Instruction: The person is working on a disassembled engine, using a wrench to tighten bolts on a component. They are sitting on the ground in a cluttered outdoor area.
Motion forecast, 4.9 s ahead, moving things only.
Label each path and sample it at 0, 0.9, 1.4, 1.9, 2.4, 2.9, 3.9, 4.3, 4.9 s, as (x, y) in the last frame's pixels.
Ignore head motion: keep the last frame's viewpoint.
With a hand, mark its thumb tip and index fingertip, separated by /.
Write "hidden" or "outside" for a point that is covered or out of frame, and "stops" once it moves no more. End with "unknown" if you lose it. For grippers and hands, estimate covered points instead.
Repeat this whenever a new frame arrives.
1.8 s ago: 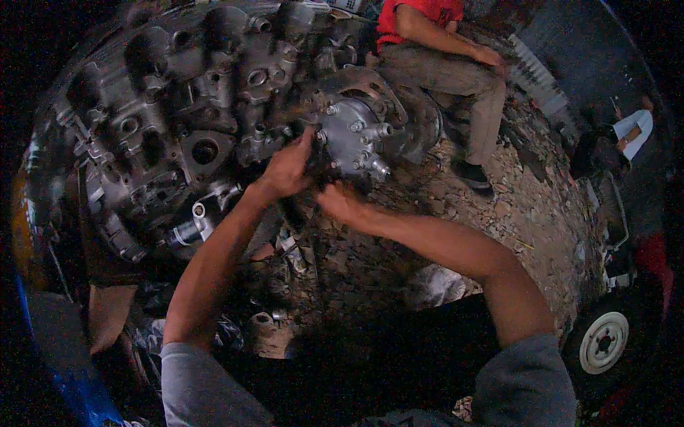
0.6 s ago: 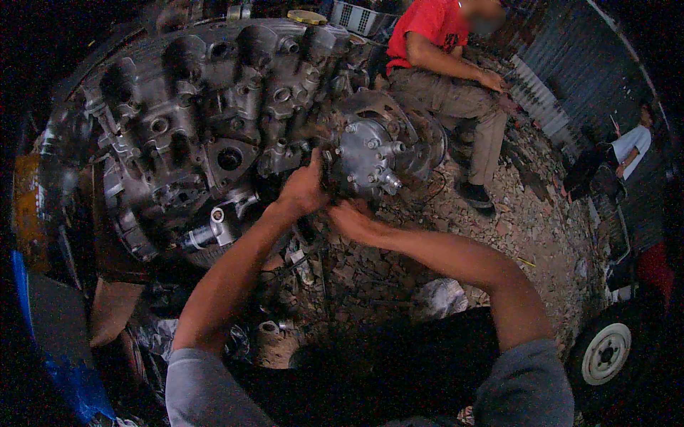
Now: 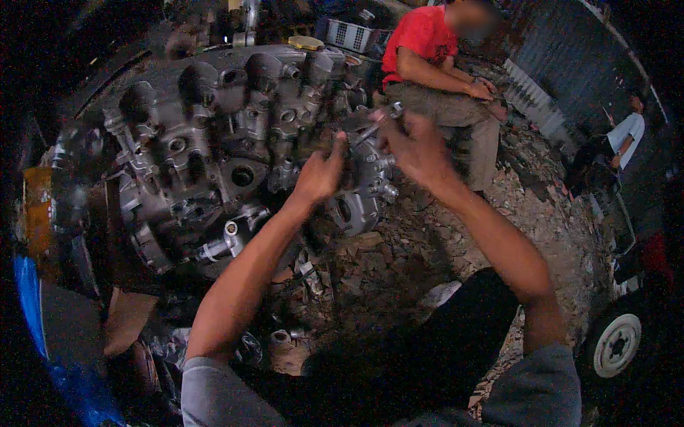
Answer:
small steel wrench: (371, 127) (355, 139) (361, 138) (365, 135) (359, 132) (366, 136) hidden hidden hidden
left hand: (341, 151)/(324, 158) (339, 179)/(343, 167) (346, 154)/(345, 164) (354, 128)/(373, 145) (346, 130)/(374, 140) (353, 141)/(370, 155) (357, 149)/(377, 161) (358, 151)/(387, 171) (353, 155)/(379, 161)
right hand: (377, 120)/(380, 124) (359, 120)/(374, 119) (361, 129)/(370, 119) (354, 130)/(367, 113) (354, 125)/(359, 117) (360, 118)/(364, 124) (351, 133)/(362, 144) (371, 149)/(372, 141) (373, 177)/(376, 161)

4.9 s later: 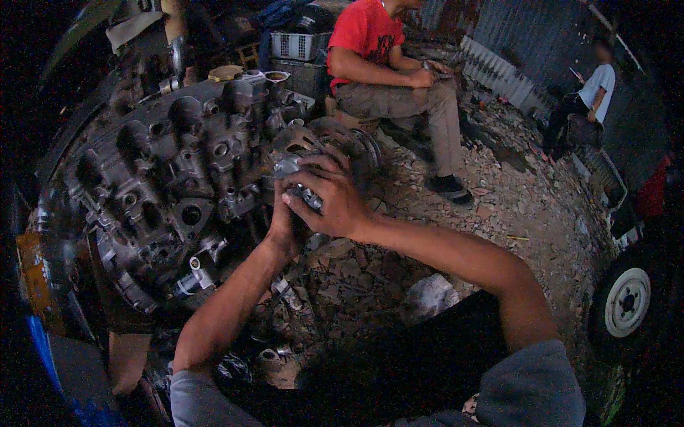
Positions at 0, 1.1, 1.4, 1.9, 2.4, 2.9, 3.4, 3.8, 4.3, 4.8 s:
left hand: (274, 178)/(310, 175) (288, 185)/(322, 189) (283, 185)/(319, 183) (284, 192)/(319, 191) (290, 197)/(318, 190) (291, 193)/(322, 194) (299, 186)/(327, 189) (303, 187)/(328, 194) (295, 187)/(330, 197) (292, 187)/(326, 197)
right hand: (290, 198)/(291, 181) (307, 203)/(302, 188) (312, 217)/(299, 191) (318, 210)/(298, 193) (324, 207)/(306, 196) (320, 213)/(310, 188) (325, 215)/(317, 186) (330, 214)/(317, 187) stops

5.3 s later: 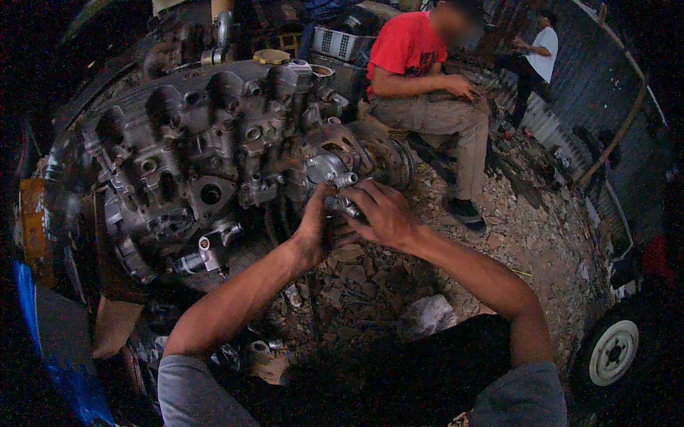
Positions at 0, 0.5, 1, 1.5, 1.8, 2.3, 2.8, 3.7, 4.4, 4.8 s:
left hand: (322, 181)/(350, 198) (323, 181)/(350, 196) (328, 183)/(356, 194) (322, 184)/(348, 195) (330, 186)/(350, 194) (328, 187)/(349, 197) (330, 188)/(341, 202) (279, 276)/(272, 275) (293, 292)/(298, 282) (307, 266)/(319, 245)
right hand: (351, 216)/(348, 193) (351, 221)/(343, 191) (360, 223)/(369, 184) (351, 220)/(341, 188) (360, 221)/(345, 189) (355, 224)/(344, 192) (362, 244)/(352, 224) (364, 308)/(366, 305) (372, 308)/(379, 304) (329, 274)/(336, 283)

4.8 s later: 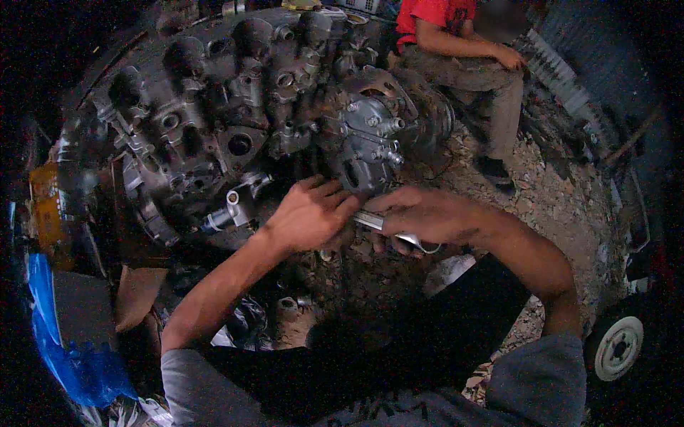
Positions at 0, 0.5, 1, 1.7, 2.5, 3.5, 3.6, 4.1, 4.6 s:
large silver combination wrench: (385, 226) (287, 96) (351, 69) (366, 140) (366, 153) (363, 166) (364, 165) (366, 169) (366, 176)
left hand: (342, 219)/(356, 196) (324, 98)/(326, 116) (394, 82)/(381, 91) (358, 125)/(348, 134) (345, 170)/(344, 152) (355, 179)/(347, 161) (358, 179)/(347, 161) (368, 175)/(349, 173) (368, 190)/(357, 184)
right hand: (371, 226)/(375, 236) (452, 67)/(426, 65) (405, 138)/(409, 111) (415, 145)/(416, 128) (391, 164)/(392, 106) (390, 159)/(384, 121) (390, 159)/(385, 120) (390, 165)/(383, 122) (386, 169)/(375, 126)

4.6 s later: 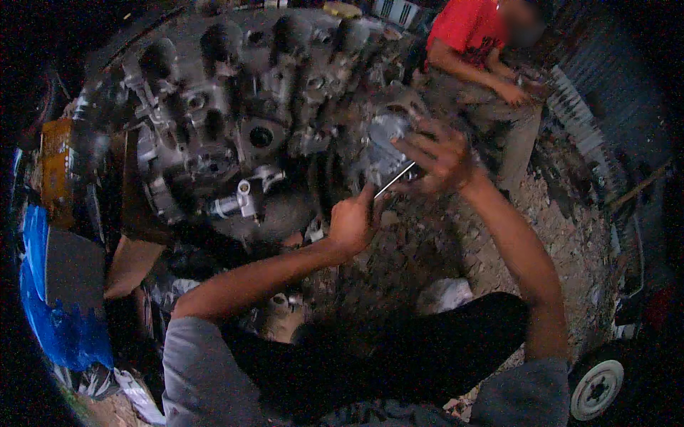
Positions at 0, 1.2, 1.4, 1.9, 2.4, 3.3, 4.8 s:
small steel wrench: hidden hidden hidden (323, 96) (340, 122) (366, 163) (389, 171)
large silver combination wrench: (383, 189) (477, 182) (472, 181) (461, 183) (426, 229) (411, 220) (427, 200)
left hand: (382, 203)/(372, 195) (396, 201)/(410, 165) (392, 184)/(405, 159) (340, 97)/(324, 90) (389, 245)/(408, 241) (374, 170)/(371, 180) (391, 150)/(387, 158)
right hand: (403, 185)/(401, 143) (490, 153)/(477, 166) (473, 159)/(465, 172) (452, 165)/(446, 173) (412, 194)/(405, 206) (386, 214)/(389, 214) (401, 196)/(408, 192)

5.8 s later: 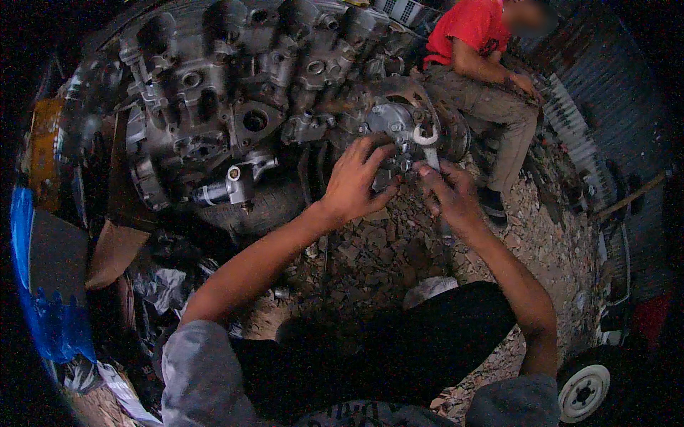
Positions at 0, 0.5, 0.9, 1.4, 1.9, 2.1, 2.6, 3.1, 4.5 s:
small steel wrench: (393, 167) (402, 163) (403, 162) (406, 164) stops
large silver combination wrench: (436, 174) (457, 162) (486, 125) (460, 156) (440, 183) (465, 164) (467, 168) (479, 151) (441, 185)
left hand: (392, 181)/(393, 148) (402, 178)/(388, 145) (410, 175)/(390, 145) (412, 179)/(392, 143) stops
right hand: (424, 170)/(417, 170) (443, 157)/(445, 145) (476, 131)/(476, 125) (449, 158)/(452, 147) (441, 180)/(444, 172) (450, 167)/(450, 153) (459, 167)/(457, 155) (466, 155)/(468, 148) (447, 182)/(445, 176)

